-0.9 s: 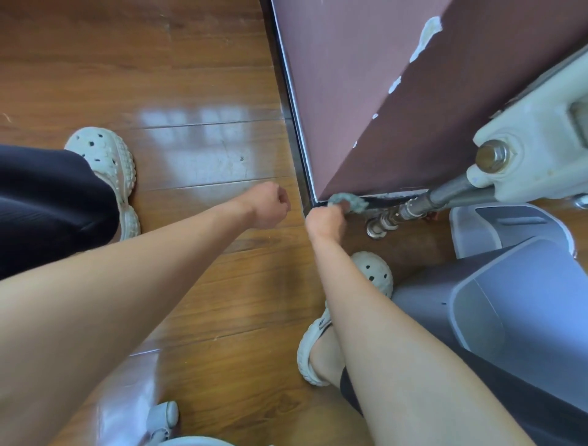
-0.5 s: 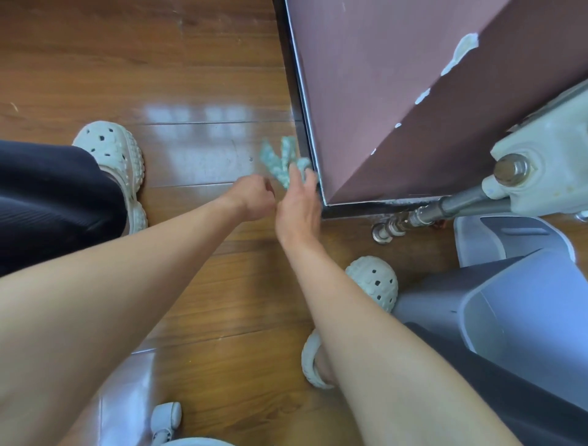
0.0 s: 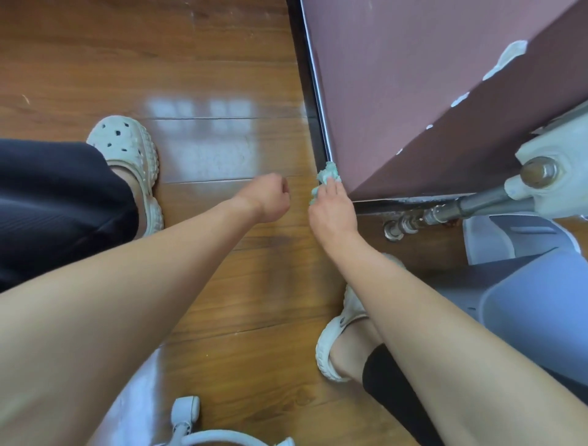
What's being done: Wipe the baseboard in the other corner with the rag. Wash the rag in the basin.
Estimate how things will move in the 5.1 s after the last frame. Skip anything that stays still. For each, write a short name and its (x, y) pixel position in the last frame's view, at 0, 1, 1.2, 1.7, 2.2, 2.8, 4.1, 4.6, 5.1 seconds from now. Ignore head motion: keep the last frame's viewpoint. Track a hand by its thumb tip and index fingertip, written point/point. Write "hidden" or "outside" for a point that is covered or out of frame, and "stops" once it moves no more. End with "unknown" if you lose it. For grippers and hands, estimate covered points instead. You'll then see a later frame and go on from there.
light green rag: (327, 176) (307, 229) (326, 232) (353, 224) (292, 224) (307, 145) (231, 213) (242, 261) (317, 342)
left hand: (280, 193)/(286, 199) (284, 210)/(291, 215) (292, 213)/(298, 220) (298, 216)/(303, 223) (294, 188)/(297, 175) (295, 105)/(303, 104) (148, 118)/(119, 99) (245, 247)/(246, 211) (302, 320)/(295, 324)
right hand: (318, 208)/(322, 199) (323, 247)/(316, 238) (347, 243)/(344, 243) (351, 236)/(352, 235) (297, 205)/(289, 208) (314, 133)/(315, 106) (250, 243)/(245, 223) (248, 208)/(260, 223) (303, 332)/(299, 286)

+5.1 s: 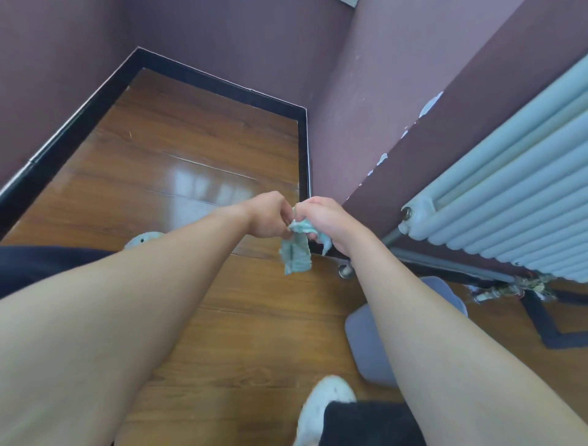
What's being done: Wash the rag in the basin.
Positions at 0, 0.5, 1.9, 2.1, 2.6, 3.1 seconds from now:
light green rag: (299, 245) (300, 256) (315, 250) (334, 260) (373, 285) (402, 319)
left hand: (293, 237)/(290, 234) (292, 202)/(287, 210) (320, 208)/(324, 205) (330, 227)/(331, 223) (370, 276)/(374, 272) (405, 304)/(402, 291)
right hand: (298, 221)/(295, 218) (325, 249)/(325, 242) (337, 243)/(324, 234) (355, 247)/(340, 240) (405, 283)/(396, 269) (443, 324)/(435, 310)

